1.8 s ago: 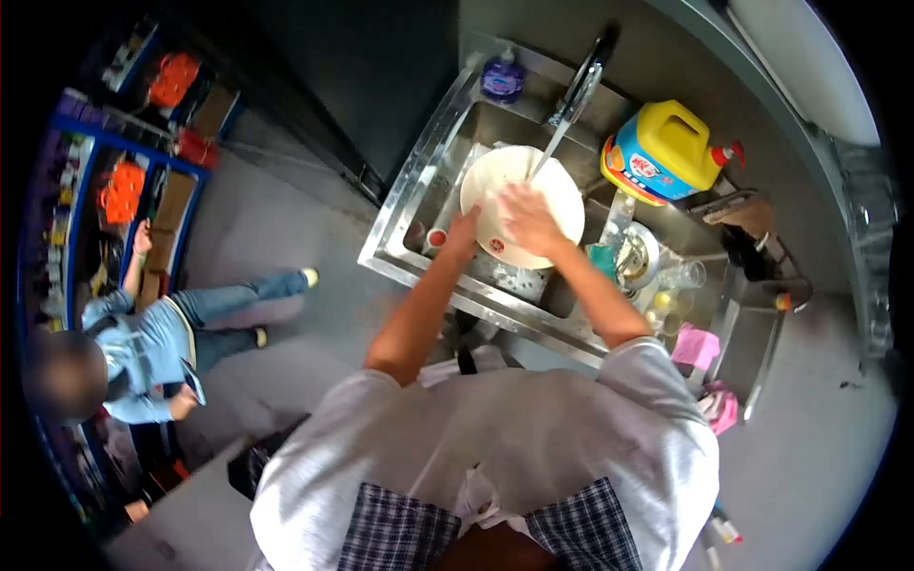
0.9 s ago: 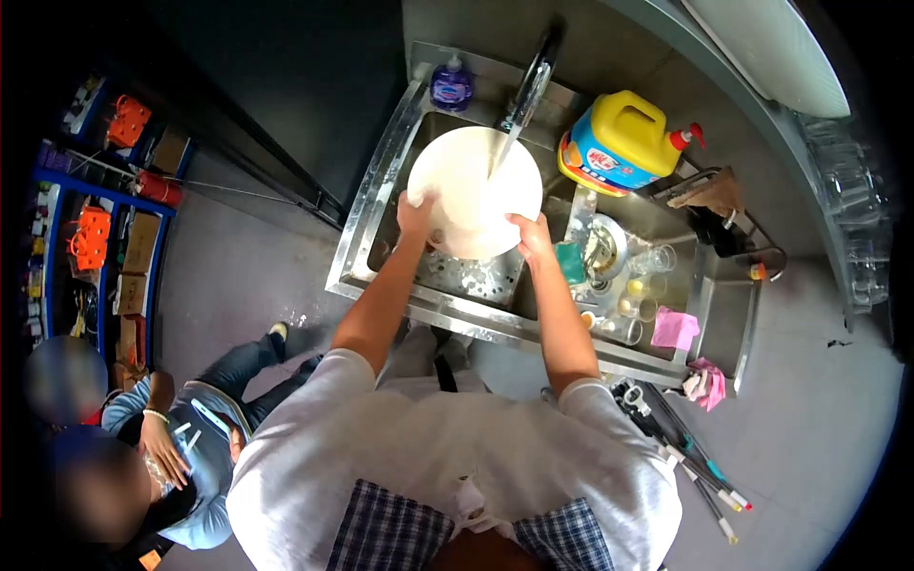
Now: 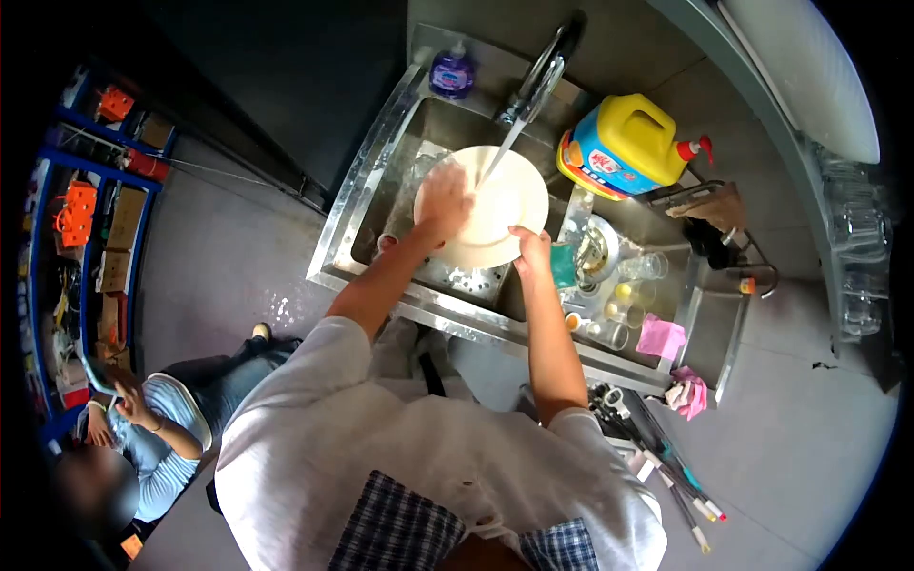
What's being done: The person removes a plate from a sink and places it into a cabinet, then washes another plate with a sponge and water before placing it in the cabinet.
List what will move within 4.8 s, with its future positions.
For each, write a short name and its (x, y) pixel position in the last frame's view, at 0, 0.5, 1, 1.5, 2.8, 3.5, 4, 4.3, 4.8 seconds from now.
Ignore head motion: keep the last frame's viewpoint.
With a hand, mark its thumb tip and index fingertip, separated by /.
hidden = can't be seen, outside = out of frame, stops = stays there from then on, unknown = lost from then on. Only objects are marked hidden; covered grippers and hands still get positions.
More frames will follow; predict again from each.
cream plate with red logo: (481, 206) (479, 204) (460, 187) (452, 175) (479, 181) (470, 192) (465, 182) (466, 187) (473, 242)
green and yellow sponge: (563, 264) (563, 264) (563, 264) (563, 264) (563, 264) (562, 255) (513, 190) (528, 194) (496, 184)
left hand: (472, 197)/(461, 169) (440, 189)/(434, 181) (430, 204)/(433, 191) (425, 195)/(425, 182) (459, 132)/(481, 150) (437, 178)/(447, 179) (443, 184)/(443, 178) (440, 193)/(443, 187) (439, 243)/(445, 233)
right hand: (512, 229)/(513, 217) (512, 227)/(512, 214) (454, 185)/(473, 159) (449, 196)/(463, 165) (502, 215)/(494, 178) (555, 268)/(572, 246) (503, 211)/(516, 189) (517, 206)/(526, 191) (499, 200)/(501, 182)

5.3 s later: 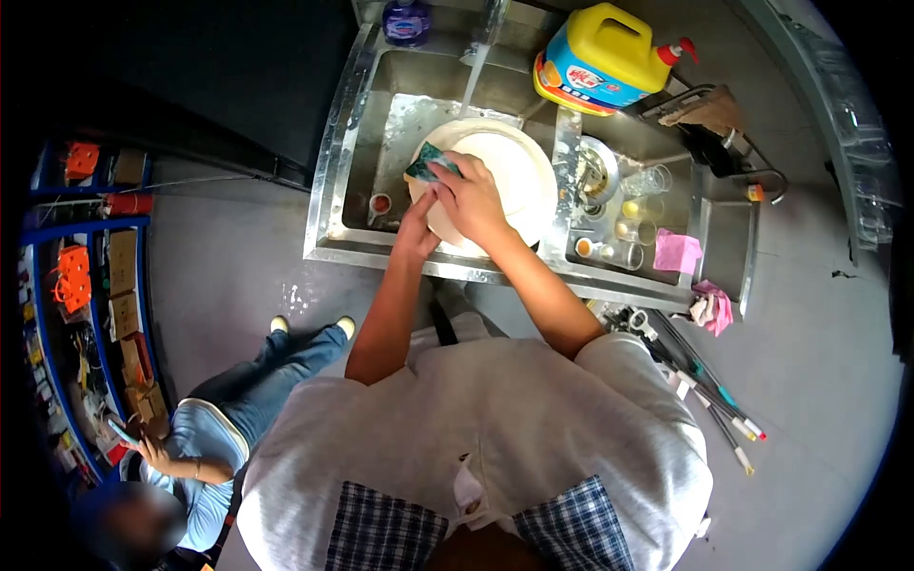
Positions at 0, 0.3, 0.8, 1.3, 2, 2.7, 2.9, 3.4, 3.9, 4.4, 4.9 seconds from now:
cream plate with red logo: (484, 181) (475, 178) (474, 179) (486, 183) (496, 182) (456, 149) (446, 128) (452, 123) (458, 127) (426, 137) (432, 143)
green and yellow sponge: (428, 164) (490, 126) (535, 165) (487, 182) (467, 203) (563, 197) stops
left hand: (428, 187)/(444, 178) (425, 181)/(439, 174) (421, 183)/(436, 175) (429, 179)/(455, 171) (430, 174)/(459, 166) (417, 171)/(419, 160) (406, 149)/(414, 141) (406, 123)/(394, 131) (403, 126)/(411, 121) (399, 137)/(398, 129) (401, 141)/(401, 134)
right hand: (444, 186)/(438, 163) (489, 146)/(494, 124) (534, 179)/(534, 156) (491, 199)/(480, 174) (477, 226)/(461, 203) (520, 135)/(526, 124) (495, 119)/(486, 113) (480, 139)/(480, 129) (501, 144)/(495, 136) (428, 135)/(439, 107) (456, 119)/(466, 103)

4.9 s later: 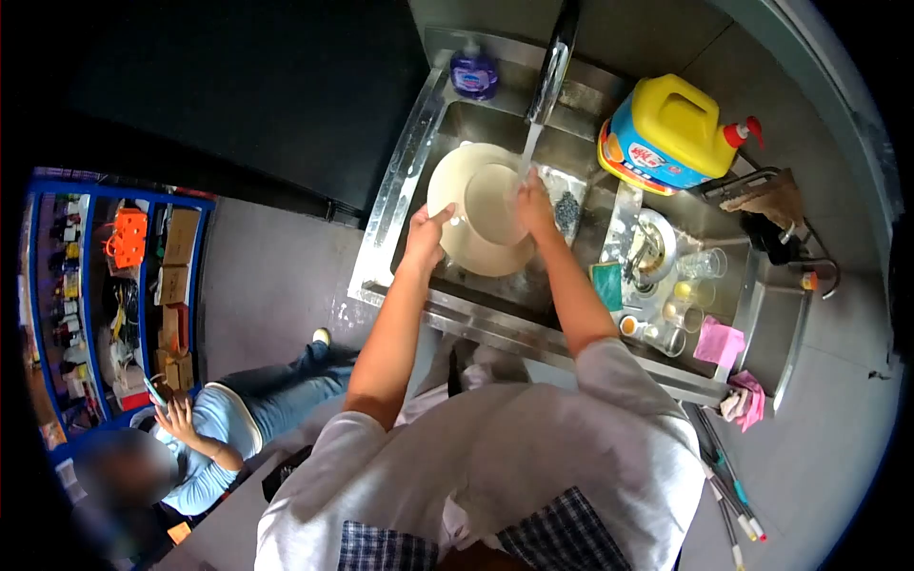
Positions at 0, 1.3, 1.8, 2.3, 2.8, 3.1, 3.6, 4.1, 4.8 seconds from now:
cream plate with red logo: (486, 208) (528, 217) (516, 212) (499, 203) (512, 203) (500, 215) (445, 215) (439, 222) (380, 315)
chrome faucet handle: (532, 115) (532, 115) hidden hidden hidden hidden (545, 109) (514, 121) (514, 121)
left hand: (453, 205)/(454, 197) (487, 173)/(499, 175) (469, 194)/(487, 191) (460, 228)/(464, 211) (489, 223)/(496, 226) (469, 239)/(469, 223) (417, 244)/(412, 226) (399, 267)/(395, 251) (332, 281)/(322, 267)
right hand: (514, 185)/(526, 169) (538, 222)/(539, 209) (524, 258)/(502, 234) (542, 221)/(543, 208) (550, 207)/(550, 193) (553, 194)/(560, 185) (533, 120)/(550, 118) (493, 224)/(492, 206) (458, 362)/(420, 348)

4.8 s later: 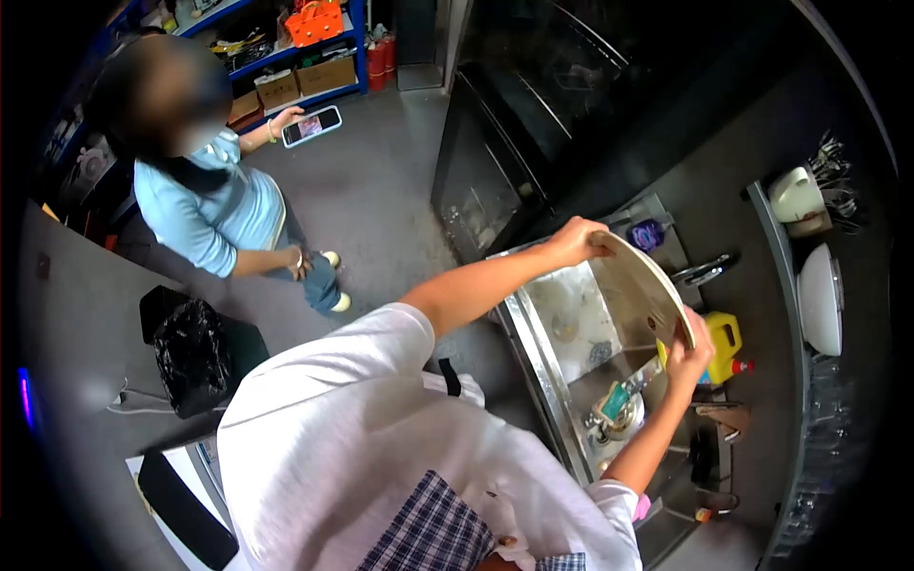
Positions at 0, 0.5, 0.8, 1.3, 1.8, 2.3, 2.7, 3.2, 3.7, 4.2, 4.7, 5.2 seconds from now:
cream plate with red logo: (644, 290) (615, 303) (631, 299) (645, 328) (634, 347) (614, 323) (598, 274) (512, 66) outside outside (650, 8) (643, 7)
black glass cabinet door: (550, 79) (550, 79) (550, 79) (550, 79) (556, 53) (497, 36) (379, 8) outside stops
left hand: (610, 255)/(609, 244) (581, 265)/(588, 255) (596, 258)/(601, 247) (598, 202)/(595, 185) (601, 176)/(602, 150) (463, 190)/(469, 141) (324, 158)/(317, 120) (397, 135)/(414, 138) outside outside outside (624, 0)/(622, 1)
right hand: (681, 326)/(684, 309) (651, 343)/(654, 332) (667, 341)/(673, 327) (663, 358)/(668, 356) (650, 385)/(655, 384) (629, 365)/(635, 364) (628, 319)/(641, 314) (567, 98)/(577, 87) (651, 10)/(664, 24) (659, 11)/(669, 18) (655, 7)/(670, 15) (641, 6)/(655, 14)

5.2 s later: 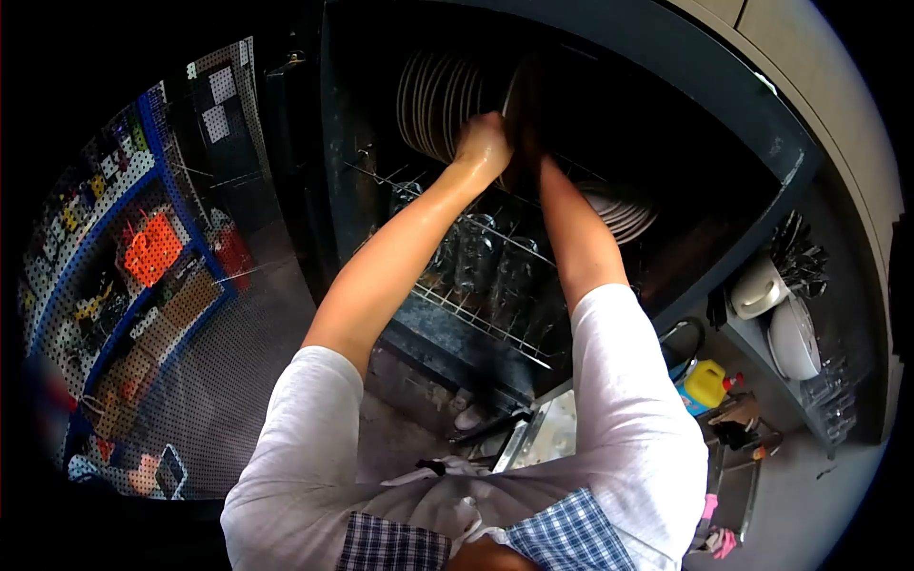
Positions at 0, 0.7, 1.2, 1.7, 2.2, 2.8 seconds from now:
cream plate with red logo: (520, 117) (512, 118) (518, 121) (499, 117) (497, 130) hidden
left hand: (506, 133)/(500, 132) (496, 137)/(486, 126) (506, 134)/(492, 122) (493, 135)/(485, 95) (431, 352)/(429, 339) (305, 533)/(292, 514)
right hand: (509, 108)/(522, 105) (491, 116)/(502, 112) (486, 126)/(494, 121) (486, 128)/(493, 121) (485, 125)/(506, 101) (554, 481)/(546, 469)

